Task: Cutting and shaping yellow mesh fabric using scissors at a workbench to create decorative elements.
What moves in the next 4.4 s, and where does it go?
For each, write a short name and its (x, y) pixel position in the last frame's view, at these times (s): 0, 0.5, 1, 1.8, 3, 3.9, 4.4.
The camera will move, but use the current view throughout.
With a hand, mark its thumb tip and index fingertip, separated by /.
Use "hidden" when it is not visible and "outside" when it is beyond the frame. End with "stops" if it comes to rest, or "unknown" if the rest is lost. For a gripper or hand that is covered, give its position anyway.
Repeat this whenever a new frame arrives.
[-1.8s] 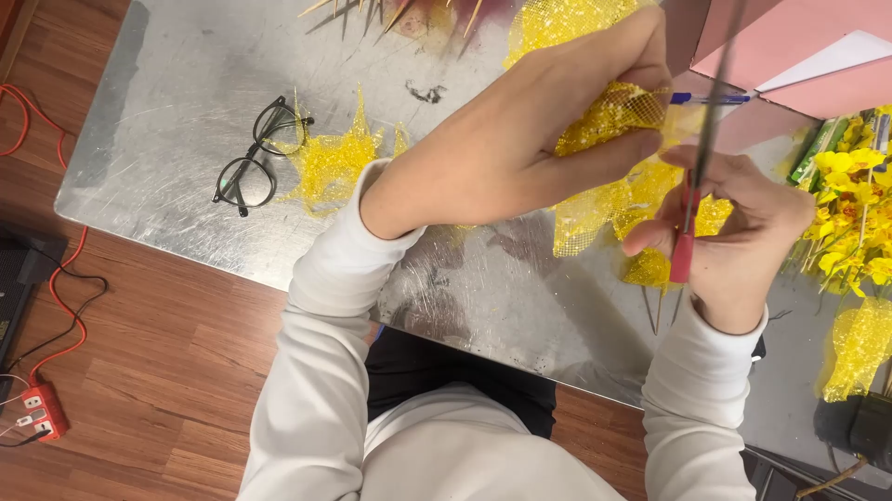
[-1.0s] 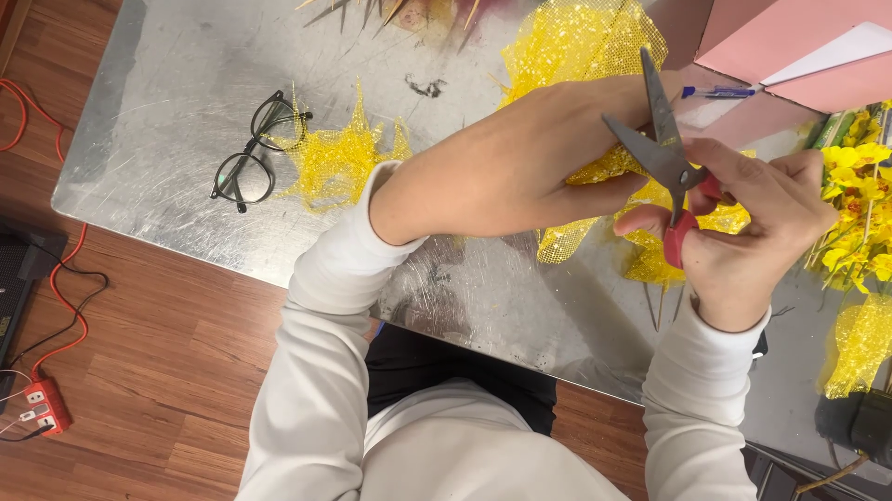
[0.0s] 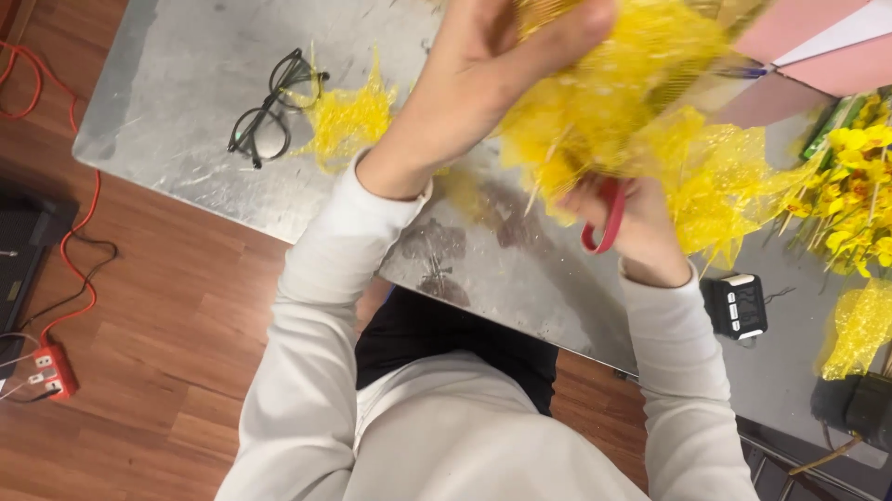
red-handled scissors: (613, 195) (537, 235) (567, 250) (616, 222) outside outside outside
sheet of glittery yellow mesh: (529, 116) (471, 158) (472, 172) (488, 235) (584, 190) (736, 58) (712, 80)
right hand: (557, 195)/(591, 166) (491, 280)/(509, 249) (515, 283)/(535, 256) (560, 282)/(566, 214) (811, 95)/(848, 111) outside outside

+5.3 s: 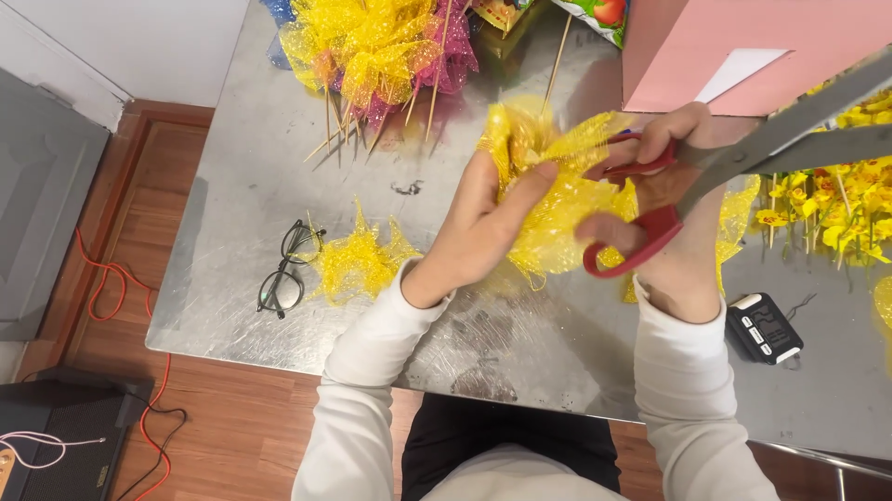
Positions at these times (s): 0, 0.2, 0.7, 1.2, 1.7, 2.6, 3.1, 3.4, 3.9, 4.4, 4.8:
red-handled scissors: (708, 174) (738, 156) (742, 165) (750, 163) (752, 169) (743, 182) (729, 169) (614, 177) (545, 214) stops
sheet of glittery yellow mesh: (546, 188) (551, 183) (556, 199) (569, 216) (563, 220) (554, 211) (546, 216) (490, 203) (463, 201) (463, 198) (452, 202)
left hand: (555, 162)/(568, 163) (562, 182)/(571, 168) (584, 220)/(580, 191) (578, 210)/(578, 204) (582, 214)/(584, 194) (572, 221)/(590, 162) (587, 198)/(584, 181) (507, 160)/(498, 157) (467, 154)/(459, 176) (461, 156)/(452, 175) (446, 152)/(433, 178)
right hand: (581, 228)/(653, 158) (617, 189)/(668, 153) (610, 203)/(671, 160) (609, 168)/(682, 152) (601, 194)/(673, 158) (585, 198)/(668, 155) (598, 170)/(652, 138) (555, 241)/(605, 100) (541, 296)/(514, 209) (549, 296)/(561, 256) (551, 299)/(568, 268)

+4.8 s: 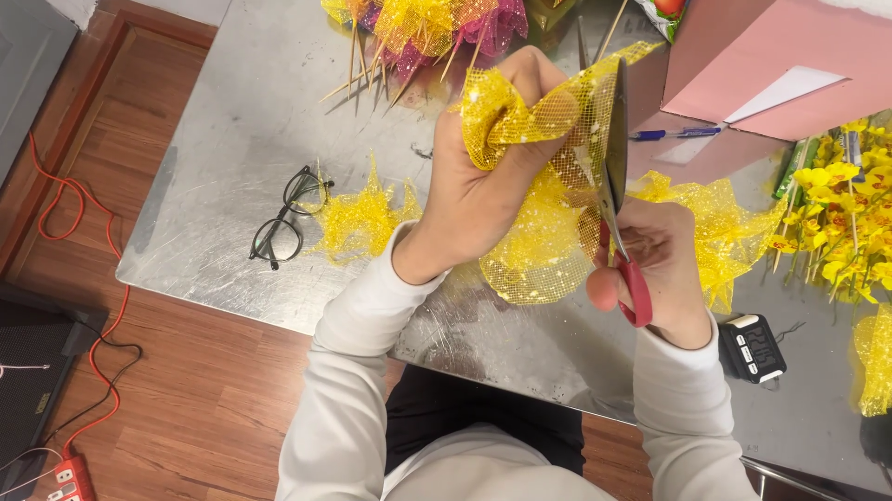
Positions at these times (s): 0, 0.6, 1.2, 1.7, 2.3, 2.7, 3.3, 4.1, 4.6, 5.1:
red-handled scissors: (612, 209) (613, 211) (612, 210) (610, 205) (622, 198) (633, 195) (632, 193) (636, 197) (633, 195) (643, 194)
sheet of glittery yellow mesh: (551, 174) (547, 177) (549, 179) (531, 166) (546, 149) (562, 149) (552, 146) (561, 153) stops
left hand: (565, 113)/(529, 143) (561, 118)/(528, 142) (568, 119)/(535, 144) (524, 92)/(533, 75) (606, 141)/(588, 146) (620, 154)/(589, 160) (608, 134)/(598, 146) (617, 146)/(589, 156) (612, 156)/(594, 157) (612, 160)/(595, 167)
right hand: (612, 298)/(614, 265) (618, 304)/(605, 258) (599, 291)/(618, 258) (576, 276)/(581, 210) (595, 275)/(594, 200) (607, 277)/(632, 234) (579, 251)/(601, 198) (590, 249)/(639, 243) (615, 281)/(623, 222) (596, 246)/(623, 216)

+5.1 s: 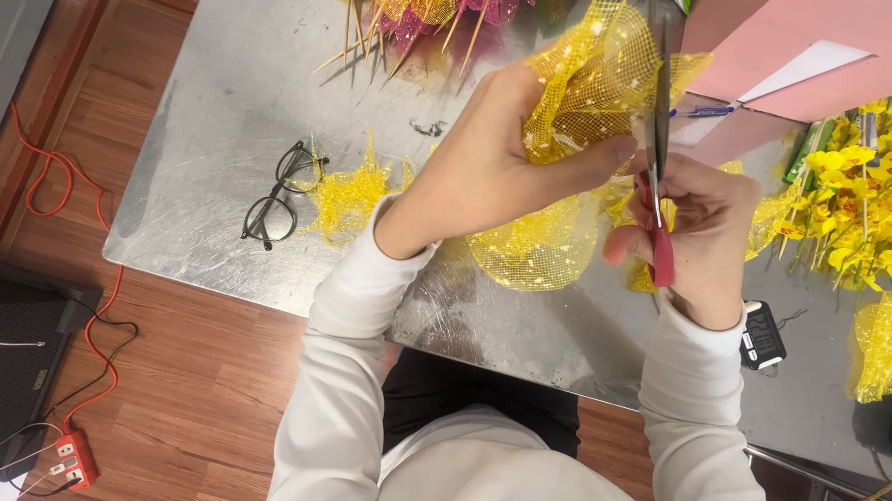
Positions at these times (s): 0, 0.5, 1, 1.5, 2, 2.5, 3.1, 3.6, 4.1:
red-handled scissors: (656, 178) (659, 173) (653, 175) (657, 181) (658, 179) (656, 182) (692, 168) (683, 161) (662, 173)
sheet of glittery yellow mesh: (574, 136) (569, 145) (568, 134) (574, 144) (572, 143) (574, 147) (581, 128) (577, 118) (574, 113)
left hand: (634, 141)/(614, 147) (620, 68)/(576, 94) (631, 96)/(593, 105) (642, 115)/(573, 126) (634, 124)/(591, 127) (640, 136)/(610, 131) (640, 129)/(610, 112) (572, 33)/(558, 77) (644, 99)/(627, 98)
right hand: (604, 232)/(634, 201) (615, 226)/(652, 227) (594, 237)/(635, 203) (628, 254)/(621, 162) (602, 241)/(647, 217) (630, 262)/(628, 173) (634, 215)/(665, 219) (617, 207)/(661, 214) (594, 222)/(627, 181)

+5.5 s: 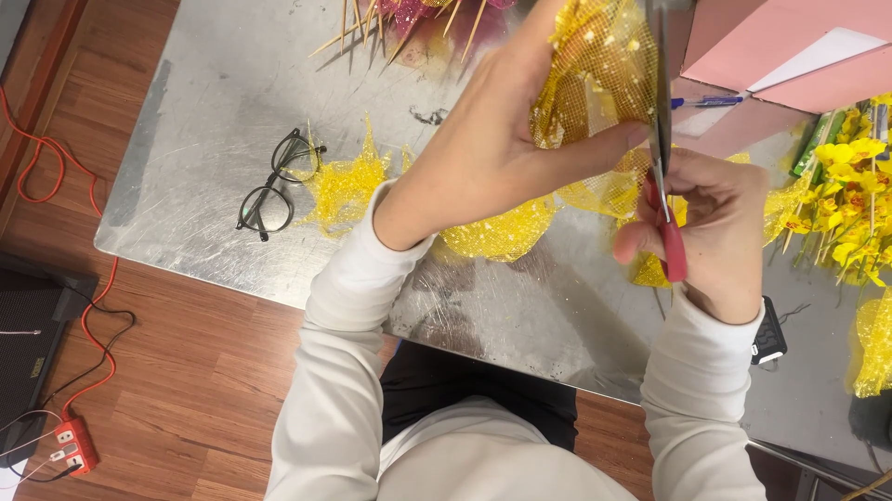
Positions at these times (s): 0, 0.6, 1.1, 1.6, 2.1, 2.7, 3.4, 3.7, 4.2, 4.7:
red-handled scissors: (661, 170) (665, 170) (669, 169) (667, 172) (671, 171) (665, 172) (667, 174) (669, 172) (727, 159) (679, 164)
sheet of glittery yellow mesh: (592, 114) (595, 115) (595, 111) (591, 108) (595, 115) (594, 112) (594, 114) (593, 116) (608, 104) (586, 111)
left hand: (648, 126)/outside (646, 141)/outside (650, 108)/(649, 11) (647, 95)/(627, 33) (652, 106)/(635, 39) (643, 114)/(632, 32) (646, 129)/(635, 61) (643, 127)/(632, 63) (635, 98)/(615, 96) (639, 66)/outside
right hand: (608, 235)/(653, 216) (624, 238)/(640, 182) (610, 228)/(662, 211) (641, 260)/(656, 202) (637, 256)/(657, 204) (627, 238)/(647, 194) (626, 252)/(639, 176) (605, 228)/(644, 178) (661, 205)/(697, 213) (612, 212)/(643, 172)

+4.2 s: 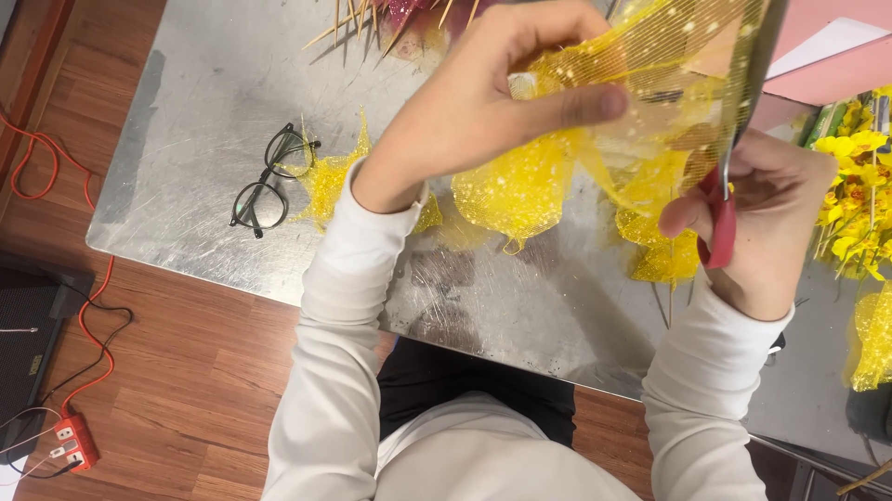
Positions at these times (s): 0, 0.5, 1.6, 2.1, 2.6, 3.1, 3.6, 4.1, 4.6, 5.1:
red-handled scissors: (728, 153) (679, 159) (672, 165) (672, 164) (671, 165) (670, 171) (663, 169) stops
sheet of glittery yellow mesh: (606, 97) (583, 105) (595, 95) (603, 97) (601, 99) (596, 103) (583, 106) (588, 108) stops
left hand: (635, 91)/(614, 89) (638, 57)/outside (650, 82)/(628, 4) (656, 99)/(627, 22) (651, 97)/(626, 2) (648, 112)/(626, 27) (642, 114)/outside (637, 134)/(604, 3) (641, 140)/outside (637, 146)/outside
right hand: (660, 200)/(697, 208) (610, 207)/(642, 167) (646, 253)/(629, 170) (642, 254)/(628, 150) (636, 247)/(649, 207) (638, 255)/(673, 207) (602, 221)/(631, 168) (647, 265)/(635, 176) (643, 268)/(655, 208) (630, 257)/(638, 173)

